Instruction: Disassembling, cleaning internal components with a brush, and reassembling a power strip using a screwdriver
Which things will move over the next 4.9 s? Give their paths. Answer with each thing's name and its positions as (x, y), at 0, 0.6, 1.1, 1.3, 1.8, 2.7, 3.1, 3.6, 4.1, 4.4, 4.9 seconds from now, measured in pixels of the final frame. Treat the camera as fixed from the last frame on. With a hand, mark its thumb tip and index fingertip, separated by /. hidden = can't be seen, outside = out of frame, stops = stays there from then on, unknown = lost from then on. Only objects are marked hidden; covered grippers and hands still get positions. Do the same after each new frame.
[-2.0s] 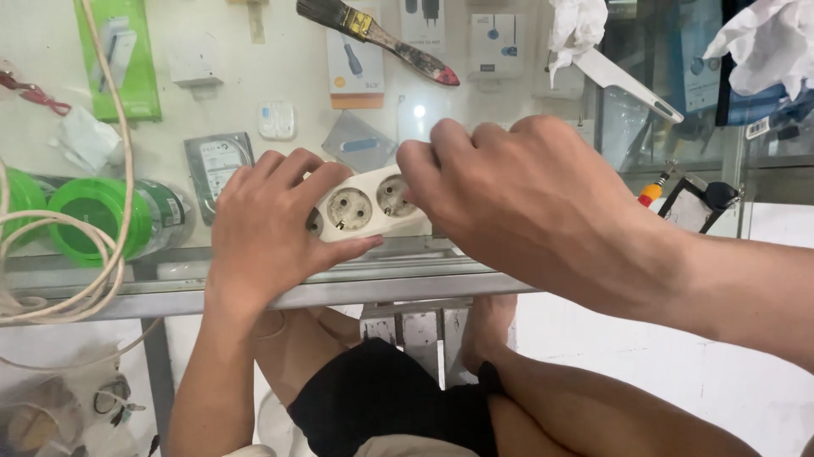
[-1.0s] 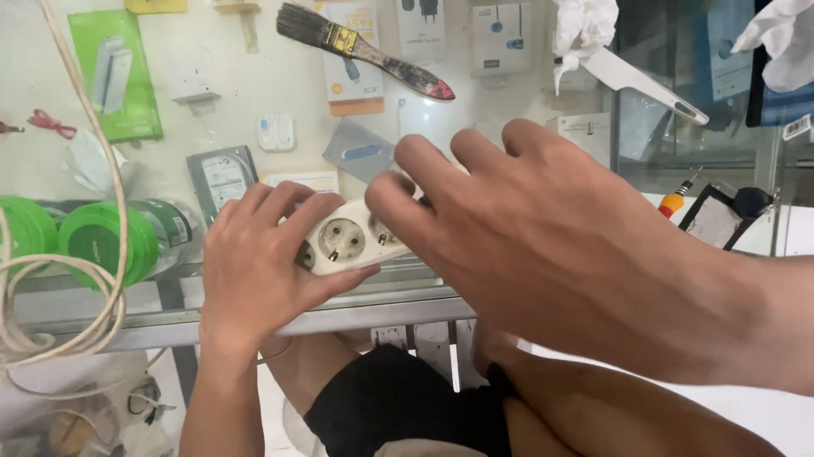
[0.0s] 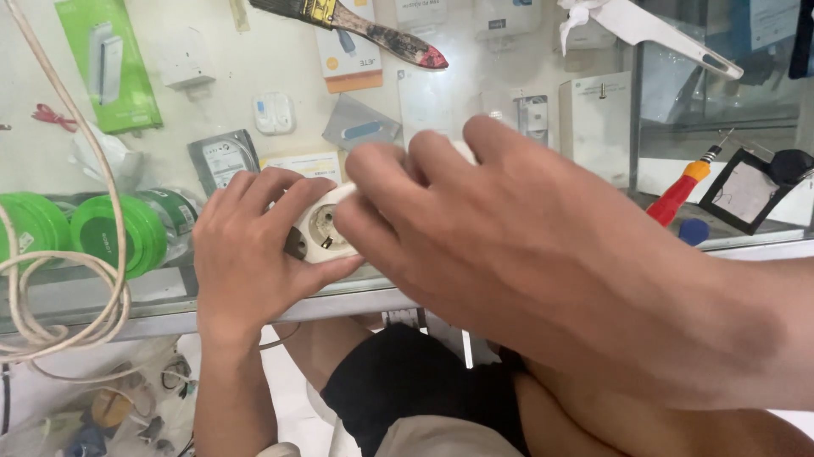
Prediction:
right hand: (426, 204)/(433, 218) (417, 207)/(449, 237) (471, 212)/(476, 223) (461, 198)/(480, 225) (459, 193)/(480, 228) (459, 201)/(477, 248) (476, 213)/(456, 240) (494, 198)/(489, 253) (474, 204)/(476, 255) (488, 196)/(479, 234) (478, 187)/(475, 236)

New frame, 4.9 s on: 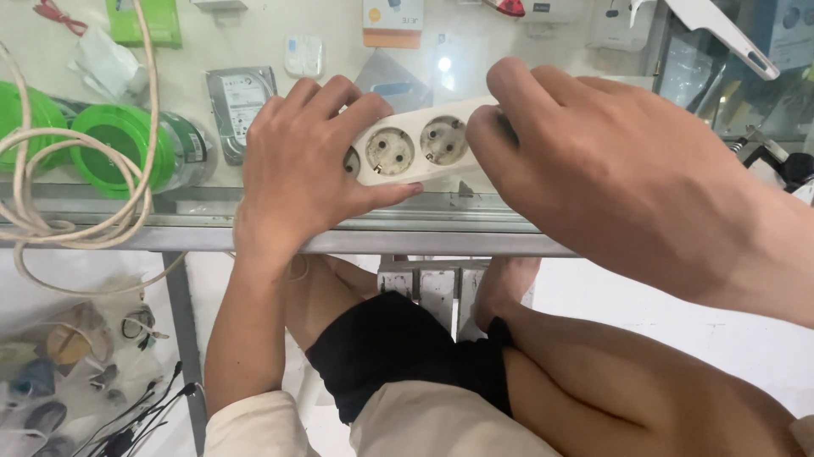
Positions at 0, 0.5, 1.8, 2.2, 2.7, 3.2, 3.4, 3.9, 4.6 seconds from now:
black-handled screwdriver: hidden hidden hidden hidden hidden outside outside (699, 32) (686, 52)
left hand: (418, 187)/(382, 122) (419, 186)/(381, 119) (430, 183)/(386, 118) (421, 174)/(386, 118) (423, 190)/(377, 121) (430, 190)/(381, 111) (422, 206)/(372, 112) (364, 213)/(280, 143) (369, 207)/(276, 142)
right hand: (560, 117)/(553, 161) (554, 129)/(536, 148) (526, 151)/(537, 174) (530, 146)/(517, 187) (532, 120)/(529, 162) outside (719, 0)/outside (673, 65)/(688, 36) (653, 63)/(700, 35)

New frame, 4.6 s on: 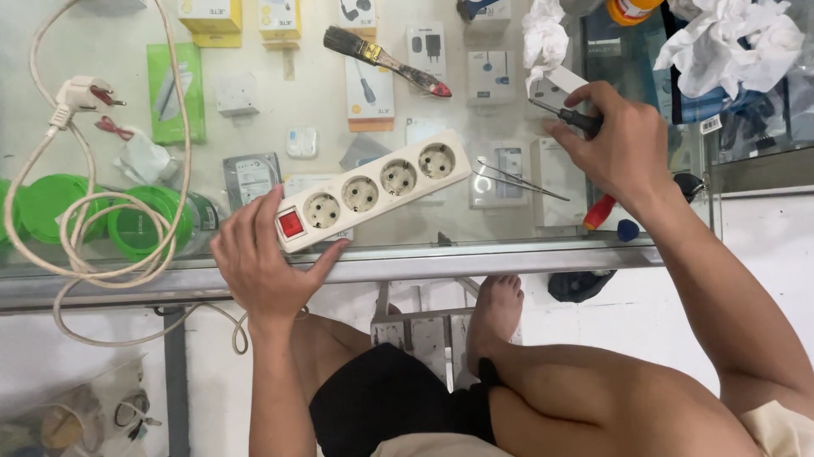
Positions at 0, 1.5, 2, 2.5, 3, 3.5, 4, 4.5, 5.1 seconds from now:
white power strip with red switch: (374, 189) (375, 190) (373, 191) (375, 190) (390, 188) (358, 196) (363, 186) stops
black-handled screwdriver: (570, 117) (563, 146) (554, 148) (556, 148) (589, 113) (374, 197) (344, 217) (348, 220) (348, 228)
left hand: (347, 237)/(278, 192) (347, 235)/(279, 190) (339, 233)/(278, 190) (329, 237)/(280, 189) (345, 240)/(300, 193) (334, 258)/(294, 199) stops
right hand: (549, 125)/(576, 106) (562, 133)/(573, 127) (572, 133)/(566, 126) (573, 138)/(554, 121) (562, 108)/(553, 106) (370, 206)/(350, 201) (350, 216)/(330, 219) (344, 224)/(332, 220) (346, 215)/(333, 216)

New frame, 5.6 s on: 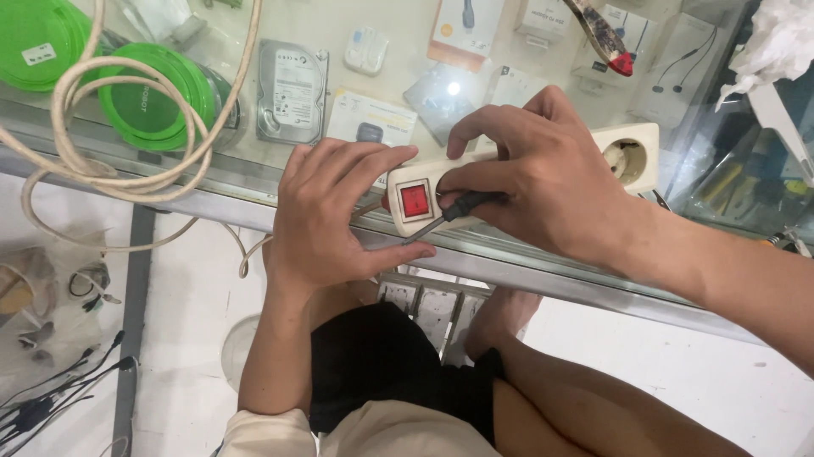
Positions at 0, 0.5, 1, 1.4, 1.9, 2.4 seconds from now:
black-handled screwdriver: (457, 211) (454, 214) (467, 185) (518, 195) (508, 202) (509, 199)
right hand: (451, 195)/(445, 194) (461, 193)/(448, 192) (489, 198)/(466, 162) (552, 202)/(514, 190) (552, 197)/(526, 209) (565, 197)/(532, 211)

